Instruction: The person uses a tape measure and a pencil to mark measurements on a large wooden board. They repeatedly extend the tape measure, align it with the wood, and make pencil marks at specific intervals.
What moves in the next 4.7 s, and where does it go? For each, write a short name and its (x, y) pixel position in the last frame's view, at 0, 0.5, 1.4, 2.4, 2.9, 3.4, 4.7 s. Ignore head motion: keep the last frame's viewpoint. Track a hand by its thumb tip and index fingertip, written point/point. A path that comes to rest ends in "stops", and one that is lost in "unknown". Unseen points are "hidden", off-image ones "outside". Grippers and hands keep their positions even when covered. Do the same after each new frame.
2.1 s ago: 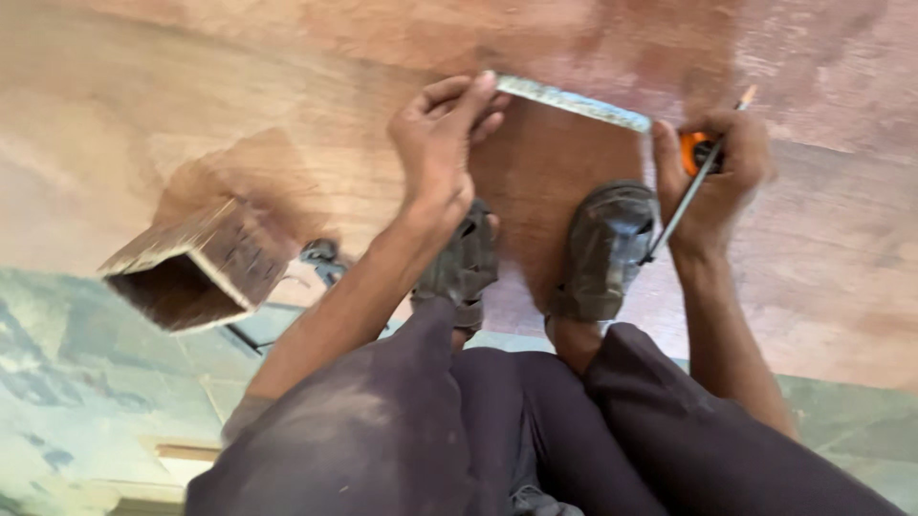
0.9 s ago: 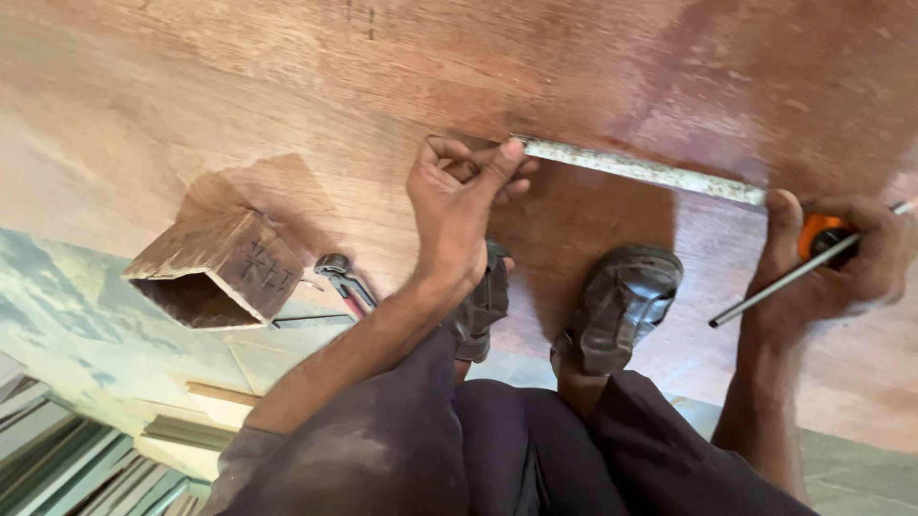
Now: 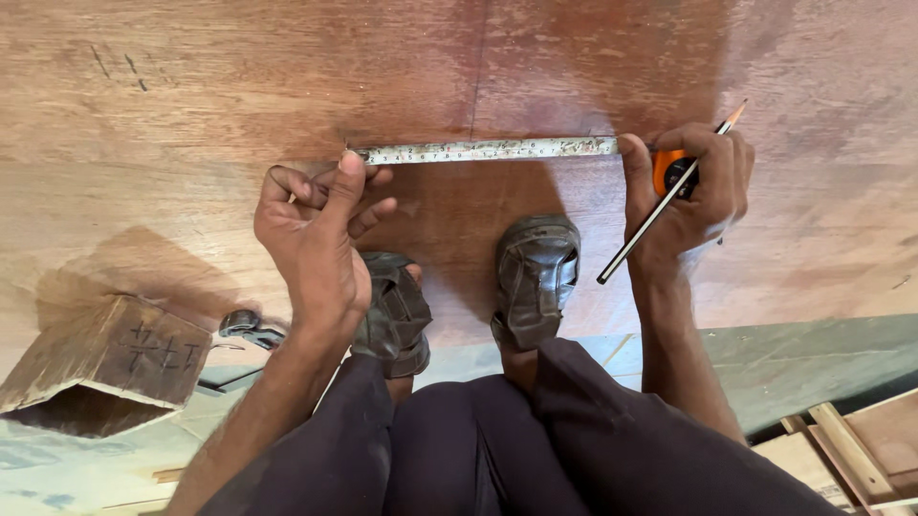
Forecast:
orange tape measure: (674, 172) (591, 213) (530, 238) (431, 215) (458, 204) (563, 164) (448, 119)
striped pencil: (671, 193) (599, 248) (576, 283) (756, 241) (809, 228) (844, 182) (872, 171)
left hand: (347, 158)/(315, 187) (437, 219)/(407, 216) (515, 236)/(522, 202) (471, 201)/(452, 187) (508, 192)/(489, 185) (640, 175)/(628, 165) (525, 126)/(506, 115)
right hand: (621, 135)/(661, 152) (552, 203)/(580, 194) (536, 252)/(535, 221) (750, 178)/(765, 191) (851, 170)/(859, 184) (891, 132)/(894, 151) (913, 118)/(892, 128)

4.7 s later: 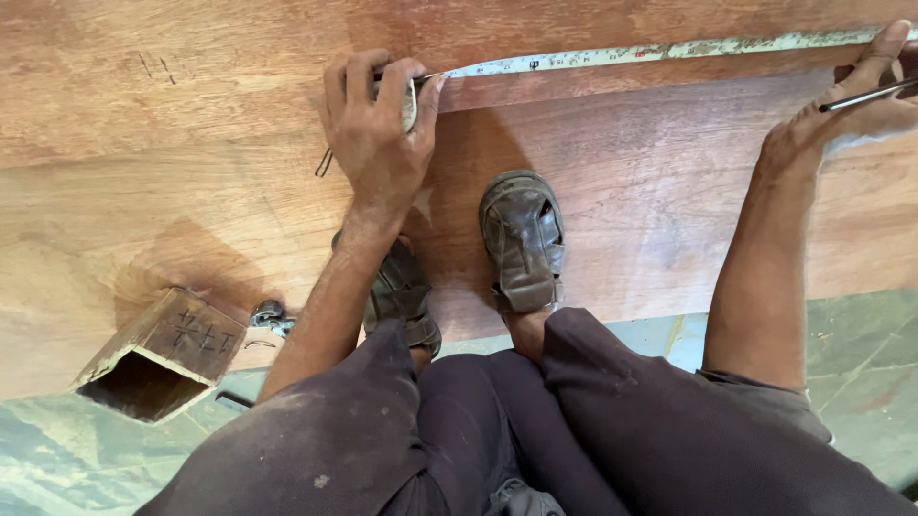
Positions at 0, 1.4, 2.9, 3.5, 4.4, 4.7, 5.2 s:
left hand: (441, 80)/(417, 70) (450, 85)/(430, 80) stops
right hand: (893, 28)/(880, 46) (896, 42)/(881, 44) (898, 44)/(890, 47) stops

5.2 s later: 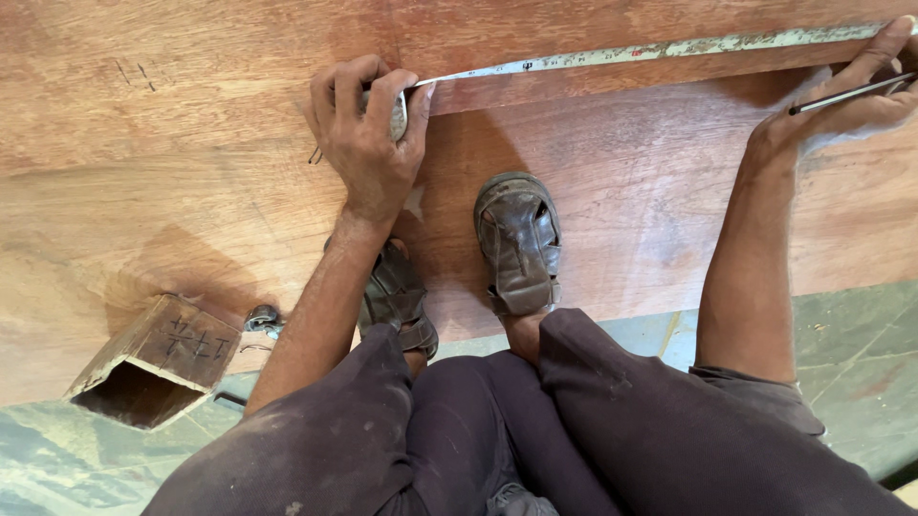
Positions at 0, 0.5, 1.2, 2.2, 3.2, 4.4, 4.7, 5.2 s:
orange tape measure: (396, 115) (395, 115) (394, 117) (393, 115) (396, 116) (389, 152) (355, 200) (347, 191)
striped pencil: (853, 93) (854, 91) (854, 90) (850, 91) (851, 90) (823, 135) (574, 162) (486, 136)
left hand: (433, 88)/(413, 83) (432, 89)/(410, 83) (430, 90)/(411, 84) (433, 87)/(412, 83) (435, 87)/(414, 83) (434, 154)/(420, 147) (382, 183)/(372, 175) (374, 169)/(363, 163)
right hand: (897, 35)/(882, 33) (897, 32)/(882, 30) (896, 32)/(885, 29) (893, 31)/(880, 33) (894, 32)/(879, 31) (884, 92)/(883, 76) (574, 108)/(555, 92) (457, 118)/(492, 117)

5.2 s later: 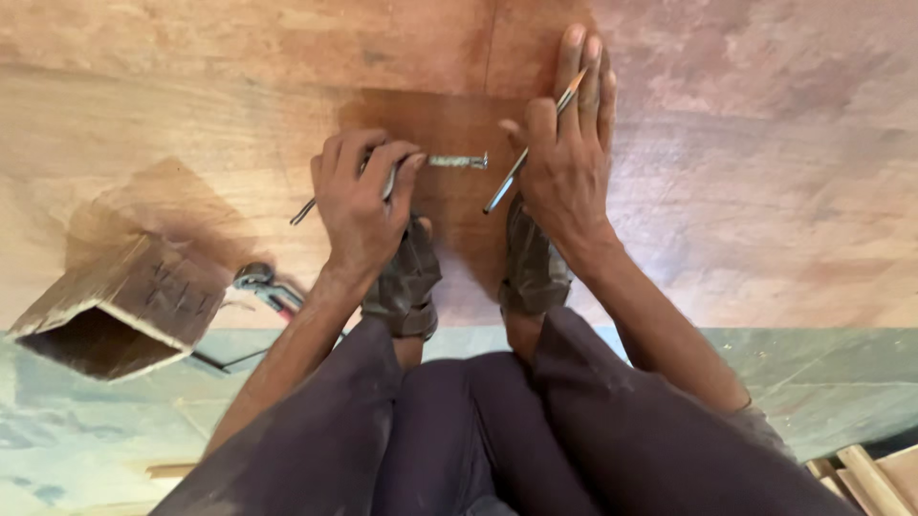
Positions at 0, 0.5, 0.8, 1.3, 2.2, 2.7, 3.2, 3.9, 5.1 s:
orange tape measure: (386, 175) (367, 171) (372, 178) (496, 186) (469, 193) (453, 176) (415, 175) stops
striped pencil: (535, 142) (561, 179) (539, 228) (545, 228) (513, 220) (497, 199) (460, 191) (459, 187) (540, 174)
left hand: (419, 157)/(410, 149) (392, 162)/(380, 152) (411, 170)/(391, 150) (499, 190)/(498, 153) (435, 21)/(425, 13) (333, 29)/(299, 16) (231, 63)/(163, 81) (264, 56)/(204, 57) (445, 173)/(421, 127)
right hand: (510, 118)/(544, 123) (543, 141)/(574, 124) (510, 184)/(527, 189) (521, 194)/(523, 189) (485, 178)/(504, 180) (460, 161)/(486, 161) (422, 162)/(448, 159) (419, 157)/(450, 158) (492, 154)/(534, 144)

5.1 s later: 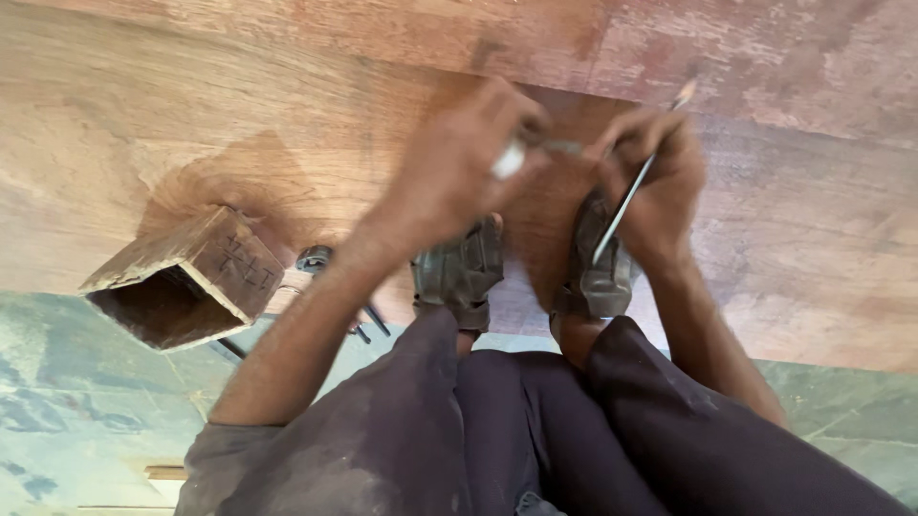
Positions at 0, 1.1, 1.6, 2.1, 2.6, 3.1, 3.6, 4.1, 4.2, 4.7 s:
orange tape measure: (508, 158) (457, 91) (457, 88) (457, 82) (455, 87) (454, 85) (456, 82) (462, 90) (458, 89) (454, 91)
striped pencil: (641, 173) (697, 126) (723, 128) (720, 135) (724, 132) (734, 131) (836, 191) (763, 174) (758, 171) (755, 171)
left hand: (539, 166)/(525, 117) (494, 70)/(488, 55) (494, 74)/(493, 58) (496, 68)/(495, 57) (489, 72)/(489, 64) (485, 72)/(483, 62) (480, 71)/(484, 59) (485, 81)/(497, 66) (477, 87)/(494, 66) (469, 86)/(491, 64)
right hand: (592, 151)/(641, 143) (665, 97)/(694, 90) (694, 93)/(718, 92) (700, 108)/(720, 111) (696, 101)/(725, 102) (713, 103)/(739, 98) (825, 161)/(795, 99) (712, 126)/(723, 118) stops

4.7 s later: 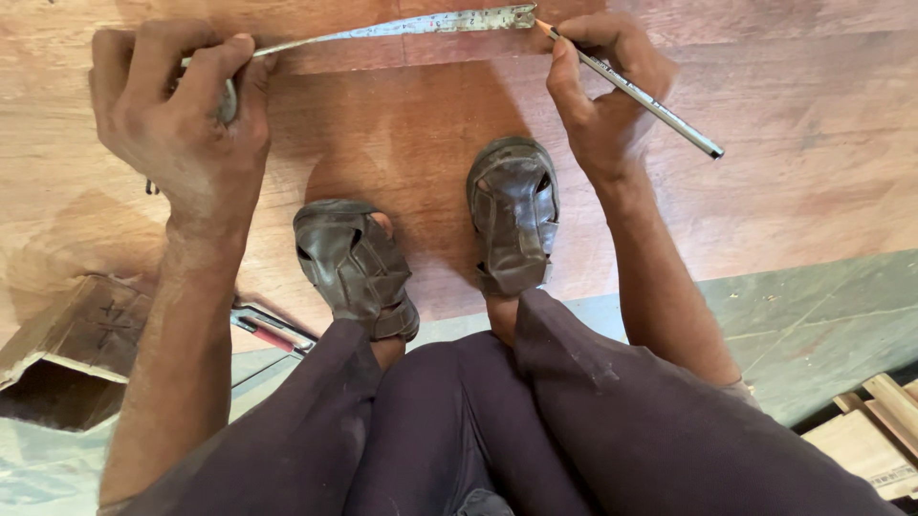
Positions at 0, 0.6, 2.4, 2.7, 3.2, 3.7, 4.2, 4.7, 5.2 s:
orange tape measure: (224, 97) (221, 100) hidden (149, 115) (139, 112) (142, 108) (148, 109) (157, 113) (211, 69)
striped pencil: (628, 87) (659, 124) (407, 142) (353, 123) (343, 117) (349, 113) (352, 112) (451, 179) (607, 216)
right hand: (563, 39)/(570, 32) (614, 33)/(610, 13) (335, 69)/(308, 56) (283, 77)/(260, 59) (282, 72)/(277, 64) (288, 70)/(282, 63) (290, 70)/(281, 63) (400, 130)/(396, 119) (569, 156)/(558, 129)

